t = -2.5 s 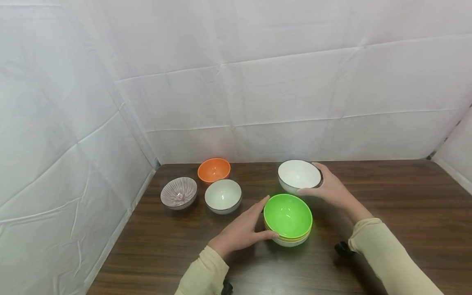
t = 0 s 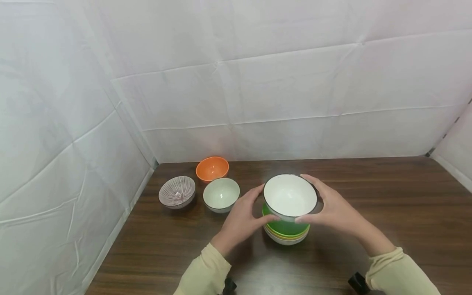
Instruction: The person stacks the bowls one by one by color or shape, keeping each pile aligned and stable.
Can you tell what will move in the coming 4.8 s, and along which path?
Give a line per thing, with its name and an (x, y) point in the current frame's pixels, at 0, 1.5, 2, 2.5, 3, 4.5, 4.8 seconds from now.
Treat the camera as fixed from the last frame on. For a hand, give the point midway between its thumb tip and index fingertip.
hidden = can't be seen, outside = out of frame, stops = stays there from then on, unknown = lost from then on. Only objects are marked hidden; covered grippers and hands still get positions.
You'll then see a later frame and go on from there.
white bowl with dark rim: (291, 197) (289, 206) (288, 209) stops
left hand: (274, 198) (273, 205) (272, 208) (270, 209) unknown
right hand: (297, 194) (297, 202) stops

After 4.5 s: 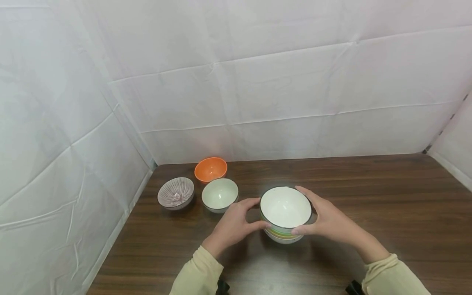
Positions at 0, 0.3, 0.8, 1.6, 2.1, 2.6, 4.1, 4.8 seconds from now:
pale green ceramic bowl: (220, 195) (220, 195) (220, 195) (220, 195) (220, 195) (221, 195) (229, 195) (232, 187)
left hand: (268, 209) (269, 209) (267, 209) (251, 196) (232, 187) (226, 190) (229, 194) (230, 186)

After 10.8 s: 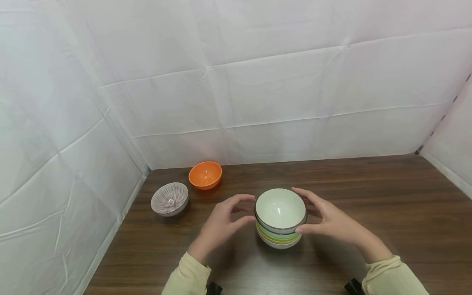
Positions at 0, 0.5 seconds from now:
left hand: (256, 206) (229, 194)

